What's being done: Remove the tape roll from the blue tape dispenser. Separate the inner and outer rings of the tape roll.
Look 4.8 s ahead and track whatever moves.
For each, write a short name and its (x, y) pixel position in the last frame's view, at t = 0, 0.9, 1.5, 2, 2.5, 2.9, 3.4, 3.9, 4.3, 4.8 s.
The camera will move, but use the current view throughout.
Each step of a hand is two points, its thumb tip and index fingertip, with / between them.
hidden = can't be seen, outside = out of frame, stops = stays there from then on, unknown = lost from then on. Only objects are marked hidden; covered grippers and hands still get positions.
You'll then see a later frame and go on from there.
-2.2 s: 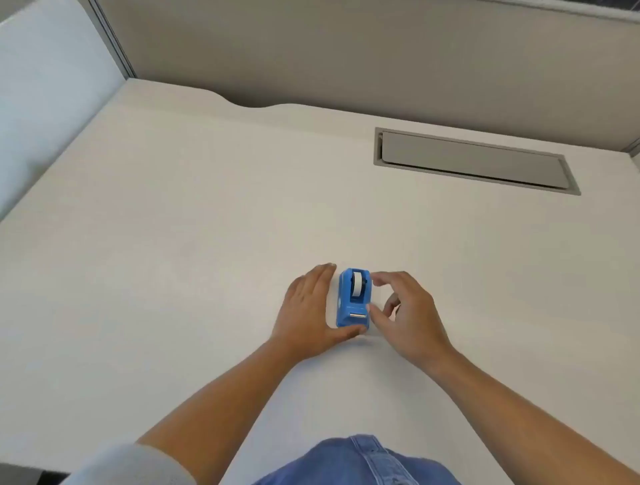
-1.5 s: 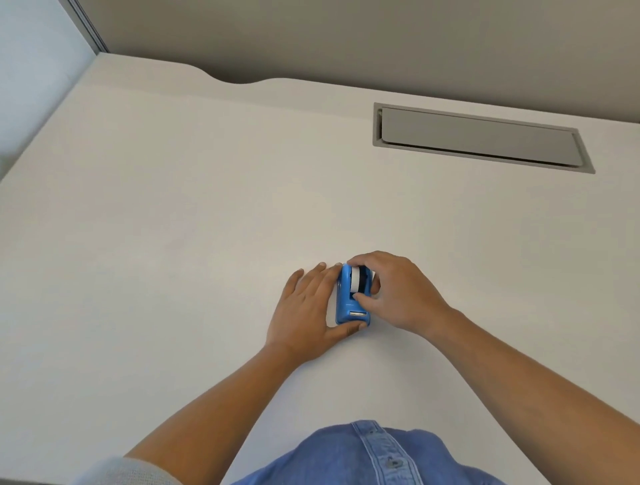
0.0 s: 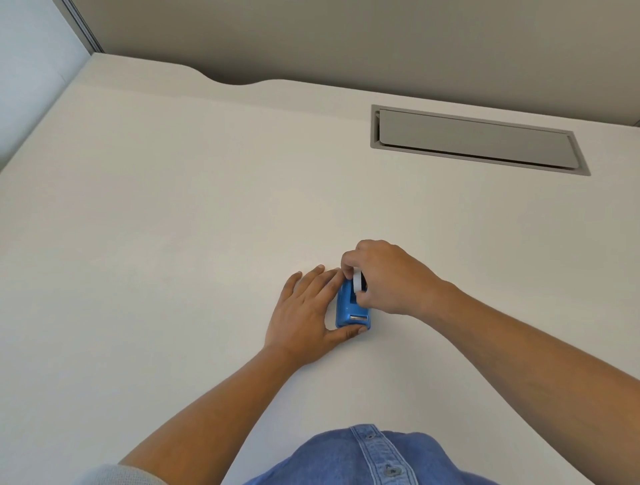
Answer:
white tape ring: (358, 281) (355, 260) (386, 328) (400, 378) (411, 382) (416, 341) (410, 326) stops
black inner hub: (363, 282) (351, 261) (376, 323) (375, 346) (382, 355) (369, 338) (371, 337) (377, 337) (378, 342) (368, 335)
clear tape roll: hidden (413, 294) (413, 294) (413, 294) (413, 294) (413, 294) (413, 294) (413, 294) (412, 294) (411, 324)
left hand: (364, 320)/(344, 268) (375, 324)/(346, 268) (389, 342)/(368, 302) (390, 360)/(382, 336) (384, 366)/(382, 335) (372, 348)/(370, 328) (370, 347)/(372, 329) (376, 347)/(374, 328) (376, 352)/(376, 334) (370, 344)/(369, 325)
right hand: (362, 289)/(351, 280) (362, 274)/(355, 266) (377, 339)/(373, 325) (380, 369)/(391, 314) (388, 374)/(395, 335) (400, 342)/(404, 309) (398, 331)/(407, 305) (409, 304)/(416, 283) (405, 299)/(407, 275) (404, 322)/(397, 292)

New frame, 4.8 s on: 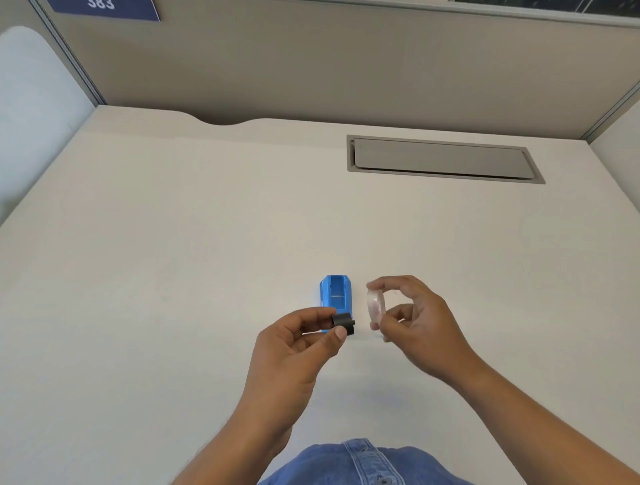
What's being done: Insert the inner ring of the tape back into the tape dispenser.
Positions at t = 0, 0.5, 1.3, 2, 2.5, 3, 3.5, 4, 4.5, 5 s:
black inner hub: (343, 323) (343, 326) (346, 332) (354, 328) (353, 330) (346, 318) (343, 282) stops
clear tape roll: (376, 307) (368, 332) (358, 330) (353, 328) (346, 333) (348, 317) (337, 279) stops
left hand: (345, 331)/(344, 313) (343, 333)/(342, 314) (348, 341)/(340, 322) (345, 337)/(350, 328) (343, 329)/(345, 328) (337, 317)/(342, 319) (327, 279)/(330, 278) (327, 283)/(329, 279) (351, 326)/(321, 264) (345, 328)/(320, 255)
right hand: (377, 312)/(369, 287) (366, 321)/(361, 312) (358, 350)/(351, 301) (352, 351)/(349, 303) (360, 337)/(355, 303) (358, 329)/(350, 309) (343, 292)/(340, 275) (343, 293)/(338, 278) stops

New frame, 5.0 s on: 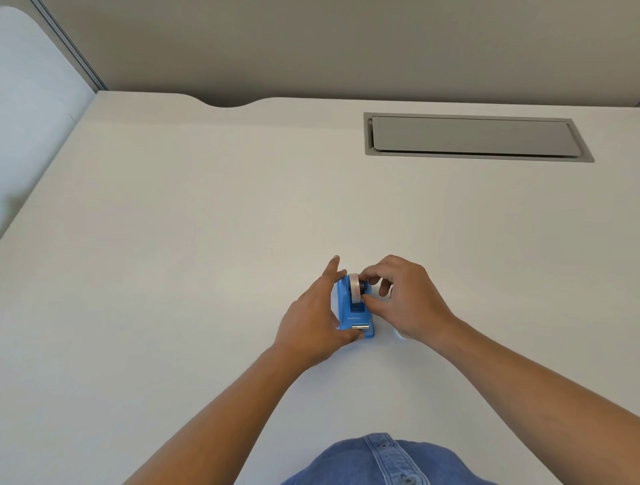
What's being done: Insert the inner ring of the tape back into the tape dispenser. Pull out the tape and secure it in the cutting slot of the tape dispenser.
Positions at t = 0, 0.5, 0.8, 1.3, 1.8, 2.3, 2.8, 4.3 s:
left hand: (365, 334)/(337, 255) (364, 332)/(339, 254) (365, 330)/(336, 253) (369, 330)/(336, 256) (371, 330)/(337, 257) (368, 333)/(343, 262) (361, 304)/(360, 274) (358, 332)/(345, 259)
right hand: (363, 299)/(357, 281) (361, 294)/(357, 285) (362, 293)/(363, 295) (361, 314)/(358, 280) (358, 306)/(349, 277) (362, 309)/(355, 264) (360, 295)/(353, 284) (364, 322)/(362, 324)

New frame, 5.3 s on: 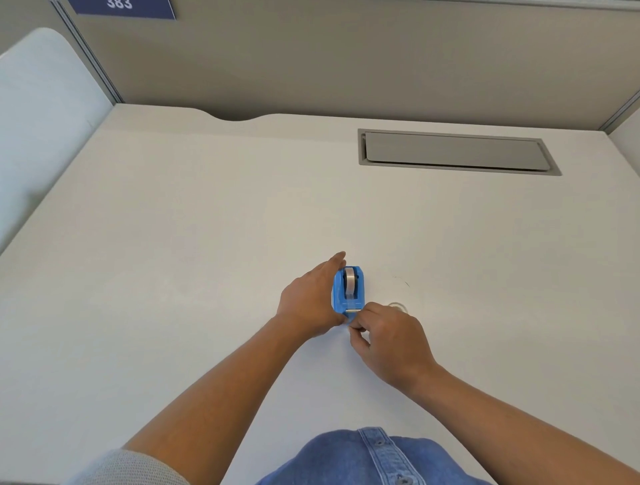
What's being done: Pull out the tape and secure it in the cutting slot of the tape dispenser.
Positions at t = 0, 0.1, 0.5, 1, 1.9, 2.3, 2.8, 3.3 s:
left hand: (354, 317)/(340, 250) (353, 317)/(340, 250) (357, 317)/(340, 250) (352, 318)/(339, 251) (354, 314)/(340, 251) (354, 314)/(340, 251) (352, 319)/(338, 258) (345, 318)/(330, 265)
right hand: (354, 326)/(356, 328) (353, 327)/(356, 328) (354, 327)/(356, 325) (362, 329)/(366, 324) (353, 317)/(364, 314) (353, 319)/(364, 316) (361, 328)/(359, 304) (378, 330)/(378, 309)

